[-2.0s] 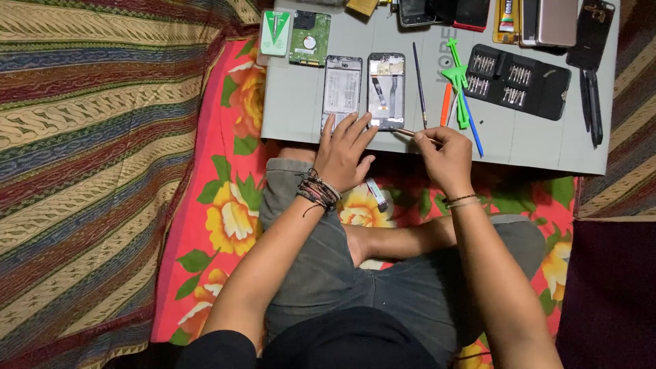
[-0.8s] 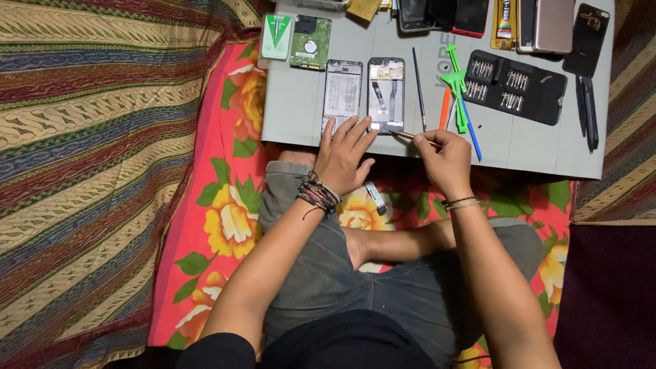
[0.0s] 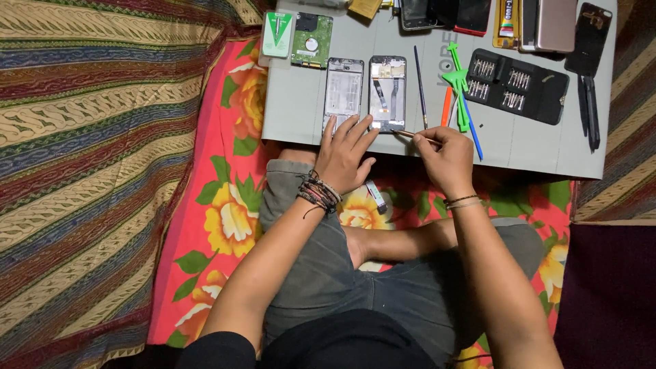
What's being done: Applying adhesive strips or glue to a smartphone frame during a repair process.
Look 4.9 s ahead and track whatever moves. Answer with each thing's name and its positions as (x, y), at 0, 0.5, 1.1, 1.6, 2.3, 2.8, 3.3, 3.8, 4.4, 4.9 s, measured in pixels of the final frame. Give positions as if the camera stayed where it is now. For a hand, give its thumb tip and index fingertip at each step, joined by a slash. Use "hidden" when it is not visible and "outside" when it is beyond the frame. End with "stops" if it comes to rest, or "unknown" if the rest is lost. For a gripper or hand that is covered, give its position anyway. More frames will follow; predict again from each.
thin metal precision screwdriver: (416, 136) (404, 129) hidden hidden hidden (366, 116) (362, 116) (383, 149) (396, 164) (401, 167)
left hand: (373, 157)/(378, 128) (374, 159)/(378, 129) (374, 163)/(376, 134) (373, 161)/(376, 135) (372, 155)/(369, 130) (328, 132)/(326, 123) (328, 131)/(326, 124) (356, 144)/(362, 126) (374, 155)/(378, 150) (376, 157)/(378, 155)
right hand: (419, 140)/(419, 138) (411, 126)/(414, 127) (407, 118)/(406, 119) (410, 109)/(411, 113) (417, 111)/(418, 115) (367, 123)/(365, 114) (364, 122)/(363, 115) (397, 158)/(388, 152) (409, 173)/(400, 164) (410, 176)/(404, 166)

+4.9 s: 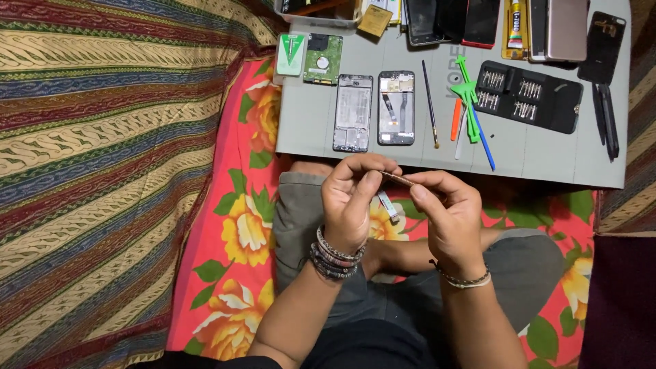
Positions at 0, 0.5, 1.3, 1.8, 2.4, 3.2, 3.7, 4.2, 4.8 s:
thin metal precision screwdriver: (402, 180) (410, 182) (426, 153) (407, 135) (400, 137) hidden hidden hidden hidden
left hand: (376, 171)/(379, 169) (383, 167)/(386, 169) (373, 152)/(372, 136) (375, 148)/(379, 126) (375, 150)/(378, 127) (371, 152)/(375, 133) (375, 156)/(376, 136) (371, 150)/(373, 138) (375, 150)/(377, 141)
right hand: (411, 189)/(406, 178) (415, 189)/(414, 182) (426, 158)/(424, 150) (419, 136)/(412, 136) (414, 129)/(408, 136) (403, 122)/(401, 119) (397, 121)/(396, 122) (397, 129)/(398, 136) (400, 115)/(400, 122)

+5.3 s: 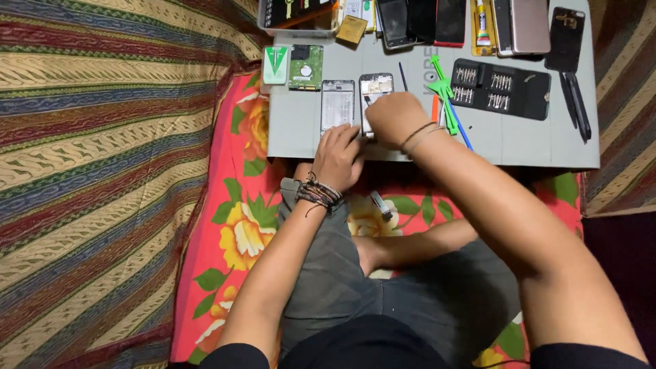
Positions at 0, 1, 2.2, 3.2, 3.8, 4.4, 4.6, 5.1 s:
thin metal precision screwdriver: hidden (391, 135) (389, 132) (375, 133) (373, 132) (367, 136) hidden hidden
left hand: (360, 154)/(360, 142) (371, 164)/(378, 138) (369, 157)/(371, 138) (363, 156)/(364, 142) (359, 152)/(357, 139) (357, 154)/(355, 140) (353, 153)/(350, 143) (352, 152)/(348, 144)
right hand: (383, 121)/(386, 123) (404, 130)/(402, 134) (398, 130)/(399, 129) (392, 124)/(395, 126) (382, 130)/(387, 127) (378, 131)/(379, 129) (368, 126)/(374, 130) (367, 124)/(376, 124)

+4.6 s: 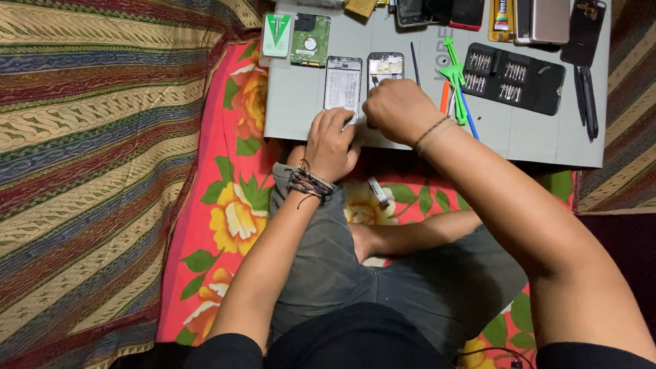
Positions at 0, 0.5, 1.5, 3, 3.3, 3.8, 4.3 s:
thin metal precision screwdriver: hidden hidden (377, 116) (398, 109) (401, 116) stops
left hand: (357, 138)/(354, 128) (357, 137)/(352, 129) (370, 150)/(369, 131) (371, 155)/(378, 128) stops
right hand: (376, 111)/(381, 115) (374, 108)/(383, 109) (387, 112)/(388, 109) (407, 111)/(406, 105) (407, 115)/(405, 115) stops

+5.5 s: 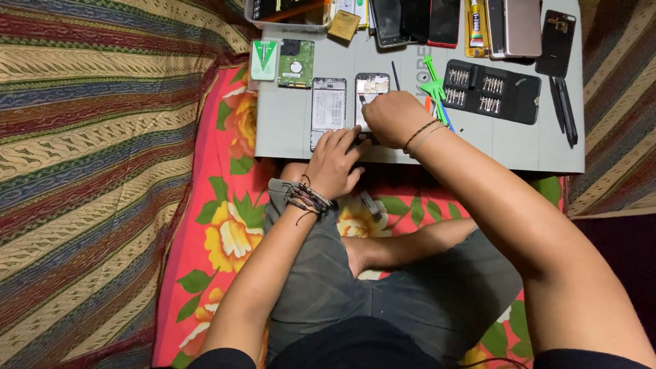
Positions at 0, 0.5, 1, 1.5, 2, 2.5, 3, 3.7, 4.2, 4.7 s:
right hand: (377, 121)/(385, 124) (377, 124)/(381, 125) (377, 128)/(383, 124) (408, 133)/(405, 128) (404, 135)/(400, 130) (405, 134)/(403, 130) (382, 120)/(386, 124) (381, 119)/(384, 123) (381, 122)/(385, 124) (377, 118)/(382, 122)

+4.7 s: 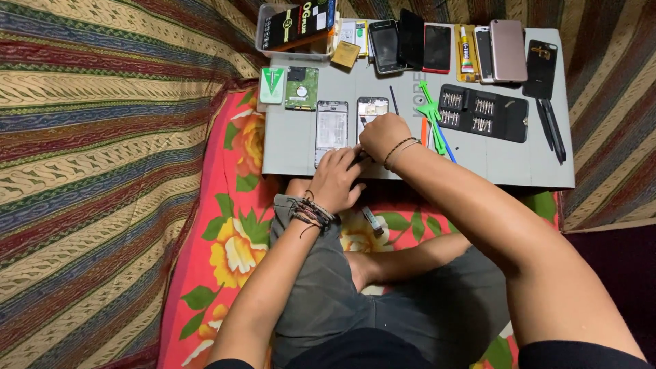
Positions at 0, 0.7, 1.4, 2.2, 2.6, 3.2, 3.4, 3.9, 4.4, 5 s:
thin metal precision screwdriver: hidden hidden (385, 146) (391, 154) (390, 153) hidden hidden hidden hidden (400, 159)
left hand: (363, 184)/(359, 168) (363, 184)/(359, 169) (363, 183)/(367, 157) (364, 183)/(370, 156) (364, 183)/(369, 156) (362, 182)/(360, 165) (361, 182)/(359, 165) (362, 184)/(361, 165) (363, 183)/(357, 170) (363, 187)/(368, 161)
right hand: (376, 137)/(380, 141) (377, 137)/(380, 140) (393, 142)/(396, 140) (398, 157)/(394, 153) (399, 156)/(396, 153) (380, 137)/(387, 142) (380, 138)/(387, 140) (383, 141)/(389, 143) (373, 140)/(379, 140) (408, 163)/(403, 156)

